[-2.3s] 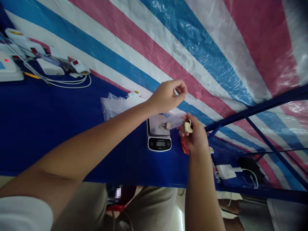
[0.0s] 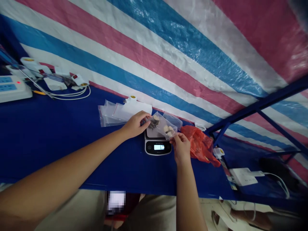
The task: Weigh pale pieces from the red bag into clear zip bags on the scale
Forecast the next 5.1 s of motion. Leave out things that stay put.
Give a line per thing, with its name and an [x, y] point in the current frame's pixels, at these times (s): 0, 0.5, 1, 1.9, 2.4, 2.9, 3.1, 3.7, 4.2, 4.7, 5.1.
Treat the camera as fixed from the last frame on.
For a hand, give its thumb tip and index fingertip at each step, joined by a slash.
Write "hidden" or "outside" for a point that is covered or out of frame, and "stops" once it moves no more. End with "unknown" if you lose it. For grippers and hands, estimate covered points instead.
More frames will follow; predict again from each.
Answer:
pale pieces with dark edges: [168, 130] [164, 131] [164, 131] [164, 131] [164, 131] [163, 134] [163, 134] [189, 143] hidden hidden hidden
left hand: [150, 122]/[152, 119] [143, 113]/[144, 112] [143, 113]/[144, 112] [144, 114]/[144, 113] [159, 131]/[166, 130] [160, 131]/[167, 131] [159, 132]/[166, 131] [153, 122]/[156, 118] [143, 112]/[144, 113] stops
right hand: [172, 131]/[174, 134] [182, 135]/[181, 140] [186, 135]/[176, 139] [184, 135]/[175, 138] [175, 135]/[166, 135] [166, 137]/[160, 133] [164, 137]/[162, 132] [195, 141]/[199, 146] [205, 158]/[204, 157] [203, 153]/[202, 153] [204, 146]/[203, 151]

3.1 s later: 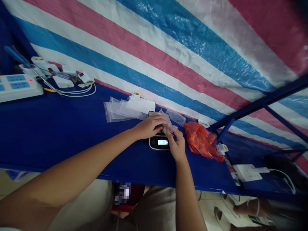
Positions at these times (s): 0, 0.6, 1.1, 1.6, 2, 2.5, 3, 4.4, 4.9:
pale pieces with dark edges: [167, 130] [193, 138] hidden hidden hidden hidden hidden hidden hidden
pale piece: hidden hidden hidden hidden hidden hidden hidden [173, 129] [168, 125]
left hand: [163, 127]/[170, 127] [157, 117]/[159, 113] [147, 108]/[148, 109] [147, 109]/[148, 110] [148, 109]/[148, 110] [148, 110]/[148, 111] [148, 110]/[149, 111] [156, 118]/[159, 116] [146, 106]/[144, 109]
right hand: [168, 132]/[165, 127] [198, 135]/[202, 141] [209, 154]/[208, 152] [206, 148]/[206, 149] [207, 142]/[206, 147] [203, 148]/[204, 147] unknown

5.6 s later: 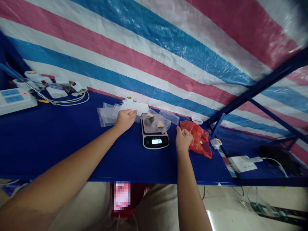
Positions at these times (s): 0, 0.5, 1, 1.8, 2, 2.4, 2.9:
right hand: [179, 127]/[184, 137] [208, 140]/[204, 143] [200, 141]/[198, 138] [201, 130]/[200, 132] [201, 129]/[198, 132] [196, 134]/[198, 136] [197, 129]/[197, 132]

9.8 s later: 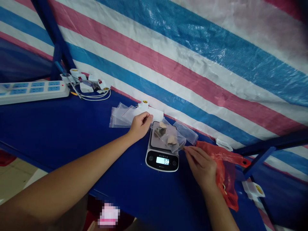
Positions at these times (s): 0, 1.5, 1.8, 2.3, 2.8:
left hand: [153, 116]/[149, 123] [148, 110]/[148, 111] stops
right hand: [187, 151]/[183, 147] [188, 143]/[185, 142] stops

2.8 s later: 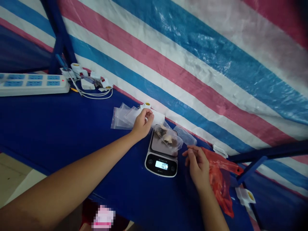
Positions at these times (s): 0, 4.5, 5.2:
red plastic bag: [219, 178] [219, 178] [206, 167]
left hand: [153, 115]/[152, 115] outside outside

